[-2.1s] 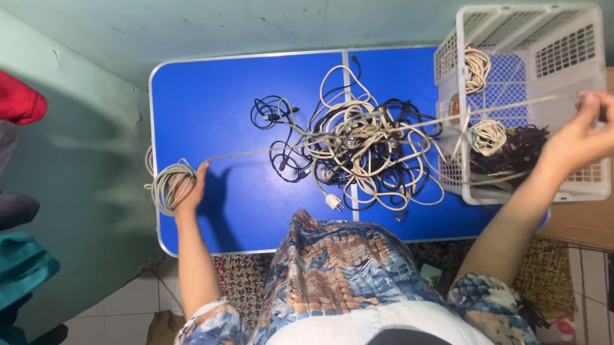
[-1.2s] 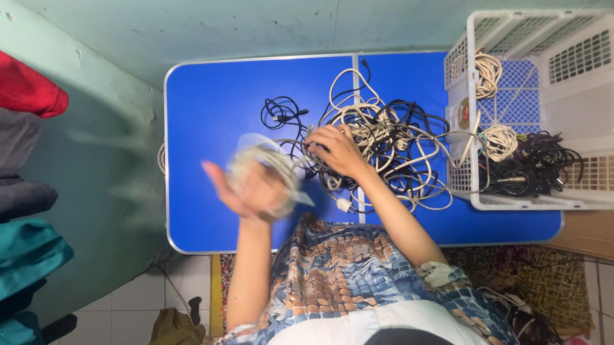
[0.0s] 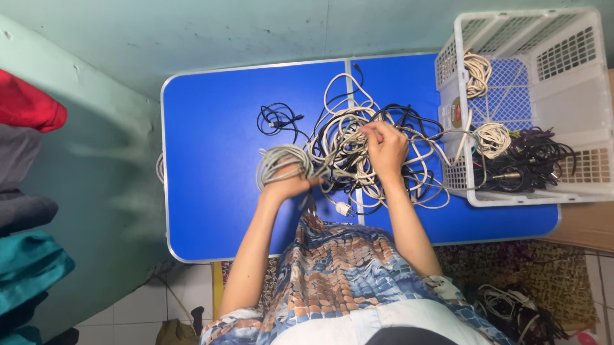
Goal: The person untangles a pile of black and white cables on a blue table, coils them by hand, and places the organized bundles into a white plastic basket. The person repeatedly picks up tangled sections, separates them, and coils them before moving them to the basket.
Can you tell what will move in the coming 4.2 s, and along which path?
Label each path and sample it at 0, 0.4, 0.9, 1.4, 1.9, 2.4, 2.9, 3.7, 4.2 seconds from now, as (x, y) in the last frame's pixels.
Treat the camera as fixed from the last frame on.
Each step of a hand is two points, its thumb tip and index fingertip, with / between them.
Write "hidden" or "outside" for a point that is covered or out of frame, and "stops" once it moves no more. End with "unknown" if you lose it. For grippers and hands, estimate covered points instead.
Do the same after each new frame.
coiled grey cable: (285, 167) (242, 175) (189, 185) (295, 179) (239, 141) (270, 150) (286, 166) (276, 180) (280, 164)
left hand: (319, 182)/(305, 175) (281, 179)/(273, 179) (228, 181)/(222, 185) (250, 164)/(276, 167) (216, 109)/(235, 115) (307, 150)/(288, 153) (319, 184)/(314, 178) (306, 190)/(301, 190) (314, 169)/(311, 170)
right hand: (371, 126)/(370, 126) (423, 119)/(427, 123) (476, 130)/(478, 135) (443, 147)/(444, 153) (447, 140)/(447, 146) (501, 127)/(501, 133) (438, 136)/(454, 124) (390, 134)/(392, 143) (400, 154)/(407, 153)

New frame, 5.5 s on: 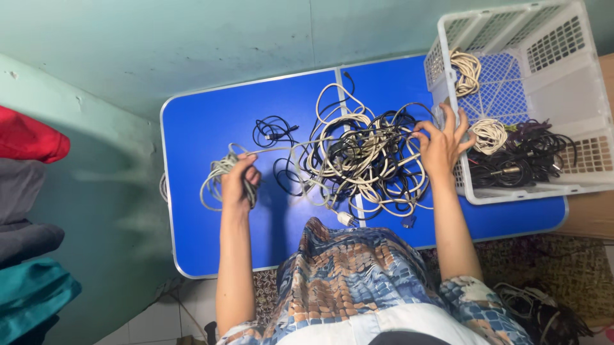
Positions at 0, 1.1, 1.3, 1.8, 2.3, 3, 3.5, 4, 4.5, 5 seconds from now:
coiled grey cable: (228, 180) (250, 185) (240, 188) (214, 202) (222, 192) (236, 174) (244, 183) (274, 188) (266, 158) (280, 156)
left hand: (254, 158)/(250, 155) (255, 162)/(258, 161) (238, 163)/(242, 163) (202, 173)/(204, 177) (198, 169)/(202, 171) (260, 152)/(261, 149) (281, 199)/(271, 203) (233, 194)/(255, 171) (274, 130)/(290, 155) (235, 138)/(254, 145)
right hand: (415, 137)/(417, 134) (326, 175)/(334, 166) (325, 189)/(339, 178) (407, 156)/(413, 153) (445, 140)/(442, 148) (324, 154)/(325, 151) (363, 102)/(363, 102) (370, 107)/(379, 111) (355, 155)/(354, 150) (341, 150)/(342, 141)

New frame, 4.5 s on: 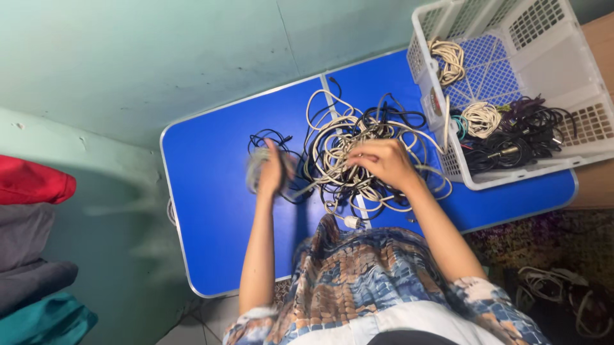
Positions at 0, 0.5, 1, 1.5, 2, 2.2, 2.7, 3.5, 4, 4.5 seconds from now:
coiled grey cable: (267, 170) (275, 167) (289, 151) (287, 181) (265, 197) (273, 212) (272, 205) (255, 212) (252, 199) (228, 163)
left hand: (272, 142)/(290, 164) (232, 153)/(250, 158) (328, 139)/(310, 151) (314, 180)/(309, 185) (297, 199)/(291, 211) (294, 224)/(294, 224) (284, 187)/(297, 204) (294, 196)/(280, 209) (208, 213)/(243, 212) (239, 130)/(244, 138)
right hand: (351, 160)/(349, 155) (339, 156)/(339, 147) (343, 177)/(341, 169) (350, 165)/(341, 145) (354, 157)/(354, 151) (353, 152)/(352, 146) (341, 178)/(332, 159) (387, 141)/(384, 140) (336, 147)/(328, 145) (327, 162)/(320, 167)

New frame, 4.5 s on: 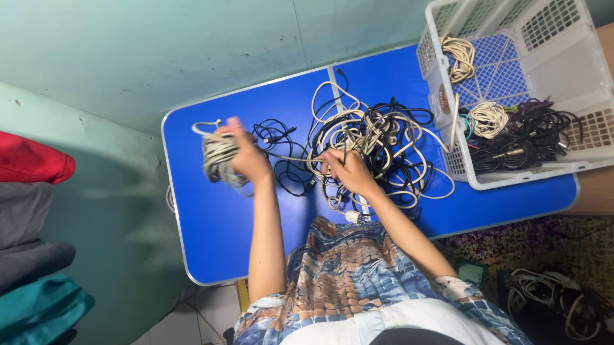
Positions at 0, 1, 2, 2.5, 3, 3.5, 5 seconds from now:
coiled grey cable: (223, 156) (254, 185) (202, 207) (189, 200) (260, 166) (279, 206) (252, 213)
tangle of black and white cables: (367, 151) (361, 151) (365, 152) (356, 153) (362, 154) (362, 155) (362, 163)
left hand: (233, 122)/(239, 131) (246, 185)/(252, 183) (165, 208)/(163, 195) (141, 196)/(148, 168) (283, 147)/(273, 151) (296, 228)/(307, 213) (258, 220)/(275, 218)
right hand: (324, 155)/(316, 160) (339, 174)/(341, 150) (391, 161)/(407, 141) (383, 161)/(372, 153) (327, 180)/(326, 182) (336, 149)/(333, 151) (368, 161)/(367, 149)

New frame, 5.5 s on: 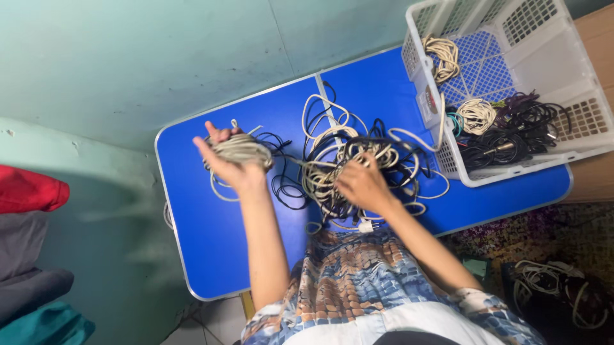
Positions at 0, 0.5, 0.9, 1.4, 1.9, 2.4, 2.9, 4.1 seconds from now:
coiled grey cable: (238, 155) (302, 185) (287, 188) (263, 177) (333, 187) (314, 184) (298, 184) (274, 187)
left hand: (200, 141)/(211, 126) (338, 205)/(329, 190) (306, 209)/(301, 200) (305, 196)/(288, 199) (313, 172)/(318, 174) (298, 163)/(304, 162) (286, 173)/(290, 170) (251, 175)/(254, 173)
right hand: (334, 183)/(340, 182) (334, 198)/(335, 194) (357, 170)/(360, 165) (355, 144)/(365, 136) (369, 172)/(382, 161) (366, 182)/(380, 171) (363, 176)/(378, 169) (409, 173)/(405, 173)

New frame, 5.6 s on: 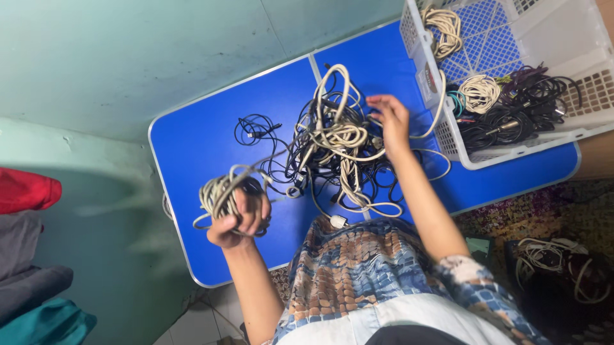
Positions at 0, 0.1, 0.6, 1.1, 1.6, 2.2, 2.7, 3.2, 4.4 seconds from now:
coiled grey cable: (228, 196) (233, 208) (241, 211) (250, 204) (198, 173) (281, 197) (272, 196) (243, 211) (309, 219)
tangle of black and white cables: (338, 146) (341, 148) (345, 156) (346, 155) (342, 161) (337, 162) (341, 170) (335, 168) (321, 167)
left hand: (230, 220)/(240, 208) (232, 233)/(244, 221) (222, 209)/(232, 202) (217, 201)/(225, 195) (163, 152)/(173, 152) (308, 226)/(295, 210) (302, 219)/(297, 202) (274, 228)/(271, 223) (299, 250)/(322, 246)
right hand: (379, 107)/(370, 104) (367, 99)/(360, 99) (369, 123)/(364, 129) (409, 131)/(399, 135) (409, 163)/(406, 177) (402, 156)/(397, 172) (311, 206)/(305, 175) (353, 132)/(355, 124) (339, 247)/(270, 215)

